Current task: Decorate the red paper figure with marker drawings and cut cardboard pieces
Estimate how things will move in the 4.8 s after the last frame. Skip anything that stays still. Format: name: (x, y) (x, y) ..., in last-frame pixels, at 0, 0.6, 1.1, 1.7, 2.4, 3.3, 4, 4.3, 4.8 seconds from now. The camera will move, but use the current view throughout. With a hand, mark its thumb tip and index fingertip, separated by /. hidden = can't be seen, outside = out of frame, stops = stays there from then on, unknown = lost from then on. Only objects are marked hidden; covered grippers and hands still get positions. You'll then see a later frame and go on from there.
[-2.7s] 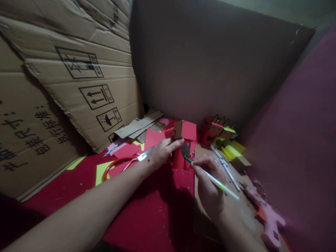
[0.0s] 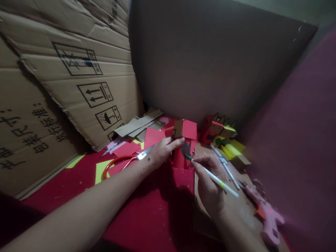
red paper figure with box head and dark heart: (185, 143) (185, 143) (185, 143) (185, 143) (185, 144) (186, 144) (187, 151) (187, 152) (184, 145)
white marker with green tip: (213, 176) (213, 176) (214, 177) (214, 177) (213, 177) (219, 171) (212, 171) stops
left hand: (185, 139)/(184, 146) (186, 139)/(185, 146) (186, 139)/(186, 146) (186, 139)/(186, 146) (186, 139)/(186, 146) (183, 139)/(187, 144) (185, 141)/(193, 147) (187, 143)/(193, 148) (181, 136)/(190, 144)
right hand: (195, 163)/(195, 164) (195, 163)/(196, 164) (196, 164)/(196, 164) (195, 164)/(196, 164) (195, 163)/(195, 163) (211, 151)/(204, 153) (201, 155)/(201, 152) (202, 154)/(200, 151) (201, 158)/(204, 150)

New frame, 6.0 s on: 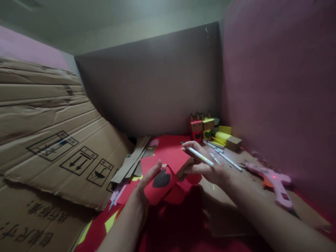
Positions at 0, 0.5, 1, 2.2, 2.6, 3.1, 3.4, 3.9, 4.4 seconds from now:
red paper figure with box head and dark heart: (169, 178) (179, 153) (176, 159) (186, 162) stops
white marker with green tip: (199, 155) (202, 159) (193, 167) (207, 169) (207, 168) (232, 167) (238, 167) (222, 177) (216, 182)
small white marker cap: hidden (172, 178) (172, 178) (172, 178) (172, 178) (172, 178) (177, 180) (186, 184) (190, 187)
left hand: (162, 159)/(178, 168) (156, 157)/(155, 154) (183, 168)/(165, 151) (190, 169)/(177, 151) (188, 176)/(173, 150) (168, 180)/(169, 177) (177, 177)/(171, 181) (190, 186)/(188, 186) (193, 188)/(192, 189)
right hand: (187, 173)/(185, 149) (183, 160)/(194, 145) (178, 172)/(187, 150) (197, 173)/(198, 154) (196, 172)/(197, 154) (216, 152)/(208, 152) (217, 160)/(221, 162) (207, 179)/(210, 180) (200, 184)/(203, 187)

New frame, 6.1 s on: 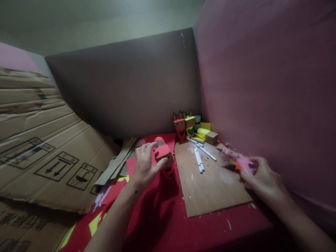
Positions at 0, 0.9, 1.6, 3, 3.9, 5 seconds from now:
pink hot glue gun: hidden (207, 161) (192, 163) (191, 162) (225, 162) (236, 165)

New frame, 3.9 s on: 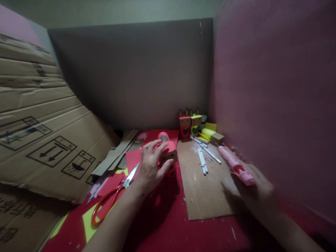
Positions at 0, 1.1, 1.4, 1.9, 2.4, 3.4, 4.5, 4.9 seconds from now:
red paper figure with box head and dark heart: (167, 152) (168, 151) (168, 153) (167, 154) (167, 154) (166, 145) (188, 143) (188, 143)
pink hot glue gun: (237, 167) (246, 171) (242, 168) (236, 165) (237, 168) (243, 173) stops
left hand: (170, 158)/(169, 145) (169, 157)/(172, 145) (168, 157)/(165, 144) (145, 146)/(147, 149) (147, 148)/(148, 156) (177, 164)/(174, 155) (180, 155)/(177, 155) (178, 167)/(173, 174)
right hand: (236, 174)/(232, 158) (247, 179)/(243, 166) (245, 176)/(241, 163) (246, 171)/(240, 157) (252, 176)/(242, 161) (197, 164)/(191, 163) (198, 164)/(193, 163) (188, 168)/(187, 170)

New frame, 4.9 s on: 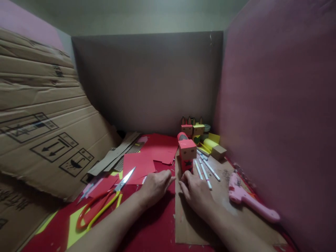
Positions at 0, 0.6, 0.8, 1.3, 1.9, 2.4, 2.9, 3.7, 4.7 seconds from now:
long brown cardboard strips: (115, 155) (115, 155) (115, 155) (115, 155) (115, 155) (115, 155) (115, 155) hidden (135, 155)
left hand: (173, 178)/(167, 185) (167, 176)/(165, 182) (169, 176)/(163, 182) (166, 171)/(169, 165) (181, 191)/(173, 194) (155, 172)/(158, 169) (105, 171)/(109, 166) unknown
right hand: (183, 181)/(182, 183) (173, 189)/(176, 194) (173, 189)/(177, 196) (171, 202)/(175, 206) outside (136, 251)/outside (145, 185)/(144, 182) (136, 163)/(136, 168) (138, 163)/(139, 163)

